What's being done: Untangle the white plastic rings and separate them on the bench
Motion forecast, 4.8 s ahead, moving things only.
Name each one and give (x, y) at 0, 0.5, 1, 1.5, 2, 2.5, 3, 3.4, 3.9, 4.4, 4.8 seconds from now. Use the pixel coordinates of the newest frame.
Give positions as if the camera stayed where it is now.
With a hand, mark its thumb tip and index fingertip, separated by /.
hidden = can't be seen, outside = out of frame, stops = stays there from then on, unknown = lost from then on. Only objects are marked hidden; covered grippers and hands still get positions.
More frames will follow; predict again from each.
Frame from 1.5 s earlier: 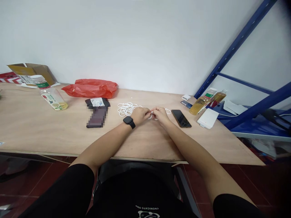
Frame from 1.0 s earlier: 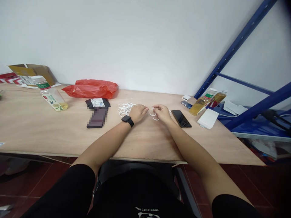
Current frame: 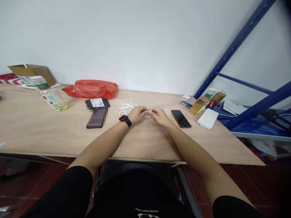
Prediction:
white plastic ring: (148, 114) (149, 114) (152, 112) (152, 110) hidden hidden hidden hidden hidden hidden hidden
white plastic ring: hidden hidden hidden hidden (142, 111) (147, 114) (151, 113) (156, 111) hidden hidden hidden
white plastic ring: hidden hidden hidden hidden (135, 121) (135, 121) (135, 121) (135, 121) (142, 120) (146, 117) (149, 116)
left hand: (149, 111)/(148, 112) (150, 110)/(149, 113) (151, 110)/(150, 112) (139, 114)/(138, 113) (145, 108)/(144, 109) (148, 110)/(150, 111) (151, 113)/(152, 114) (141, 113)/(141, 113) (144, 116)/(145, 116) (148, 114)/(147, 113) (150, 113)/(149, 114)
right hand: (149, 112)/(147, 111) (152, 110)/(148, 112) (152, 110)/(151, 111) (159, 108)/(158, 104) (145, 114)/(144, 112) (148, 112)/(148, 111) (152, 112)/(152, 112) (158, 111)/(156, 109) (144, 118)/(143, 116) (149, 113)/(147, 113) (152, 112)/(149, 111)

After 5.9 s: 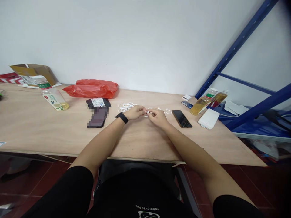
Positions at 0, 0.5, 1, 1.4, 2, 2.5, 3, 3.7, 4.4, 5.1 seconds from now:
white plastic ring: (146, 114) (150, 114) (159, 110) hidden hidden hidden hidden hidden hidden hidden
white plastic ring: hidden hidden hidden (144, 114) (147, 115) (150, 112) (151, 113) hidden hidden hidden
white plastic ring: hidden hidden hidden hidden hidden hidden (136, 113) (146, 112) (149, 115) (150, 113)
right hand: (148, 114)/(145, 112) (151, 112)/(149, 113) (157, 110)/(157, 106) (148, 113)/(146, 110) (151, 112)/(148, 111) (154, 110)/(150, 106) (156, 111)/(152, 107) (149, 111)/(146, 108) (152, 112)/(150, 111) (156, 111)/(152, 108)

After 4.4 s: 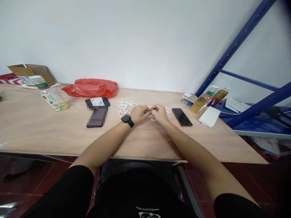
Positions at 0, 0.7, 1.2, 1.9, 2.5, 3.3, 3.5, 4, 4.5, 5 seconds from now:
white plastic ring: hidden (138, 109) (144, 110) (150, 111) (150, 113) (148, 117) stops
white plastic ring: hidden hidden hidden hidden hidden (129, 109) (134, 112) (146, 112) (149, 110) (150, 111)
left hand: (150, 112)/(149, 113) (138, 109)/(139, 109) (145, 106)/(145, 104) (150, 109)/(149, 112) (151, 112)/(149, 115) (129, 113)/(130, 112) (133, 110)/(134, 109) (146, 113)/(147, 108) (149, 113)/(149, 105) (130, 114)/(131, 111)
right hand: (152, 111)/(150, 110) (156, 110)/(152, 107) (144, 115)/(144, 110) (153, 108)/(151, 108) (153, 111)/(150, 110) (154, 110)/(150, 105) (151, 110)/(148, 107) (148, 113)/(146, 111) (153, 111)/(150, 110) (157, 109)/(153, 108)

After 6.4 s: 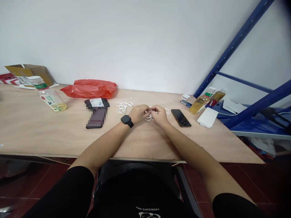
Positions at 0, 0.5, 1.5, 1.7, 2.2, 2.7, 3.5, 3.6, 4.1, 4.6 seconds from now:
white plastic ring: hidden (135, 108) (146, 113) (146, 114) (149, 112) (151, 112) (145, 115) (145, 115) hidden hidden
white plastic ring: hidden hidden hidden hidden hidden hidden (130, 112) (132, 113) (148, 114) (149, 114)
left hand: (149, 112)/(149, 112) (138, 109)/(137, 108) (146, 112)/(147, 112) (147, 112)/(147, 113) (148, 109)/(149, 110) (151, 111)/(152, 112) (130, 111)/(129, 111) (132, 111)/(131, 111) (148, 111)/(148, 112) (149, 113)/(149, 114)

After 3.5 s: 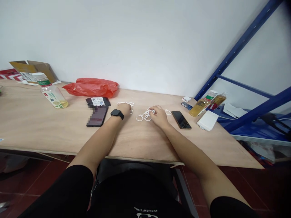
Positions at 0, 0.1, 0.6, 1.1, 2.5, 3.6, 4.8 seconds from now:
white plastic ring: (130, 112) (133, 113) (149, 114) (150, 115) (145, 123) stops
white plastic ring: hidden hidden hidden hidden (127, 110) (149, 113) (144, 115)
white plastic ring: hidden hidden hidden hidden hidden (130, 110) (147, 112)
left hand: (130, 111)/(129, 111) (133, 111)/(132, 111) (148, 112)/(149, 113) (149, 114)/(150, 115) (129, 108)/(127, 109) (152, 112)/(149, 116) (149, 113)/(147, 112)

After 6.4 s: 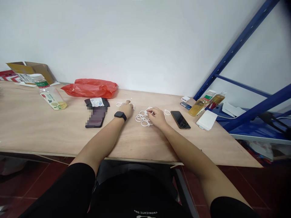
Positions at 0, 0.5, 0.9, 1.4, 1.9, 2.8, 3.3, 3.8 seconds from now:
white plastic ring: (132, 107) (147, 112) (147, 113) (147, 112) (143, 113) hidden hidden hidden
white plastic ring: (126, 105) (126, 105) (126, 105) (126, 105) (128, 105) (150, 113) (147, 113) (147, 113)
white plastic ring: (118, 105) (118, 105) (118, 105) (118, 105) (118, 105) (118, 105) (118, 105) (124, 106)
left hand: (132, 108)/(133, 108) (147, 109)/(145, 112) (149, 110)/(147, 113) (147, 109)/(147, 111) (131, 109)/(129, 109) (150, 112)/(148, 114) (144, 108)/(144, 107) (127, 108)/(125, 108)
right hand: (149, 112)/(146, 111) (149, 112)/(146, 109) (150, 113)/(147, 110) (152, 112)/(149, 109) (150, 111)/(149, 108) (151, 113)/(148, 111) (151, 111)/(149, 109) (152, 109)/(150, 107)

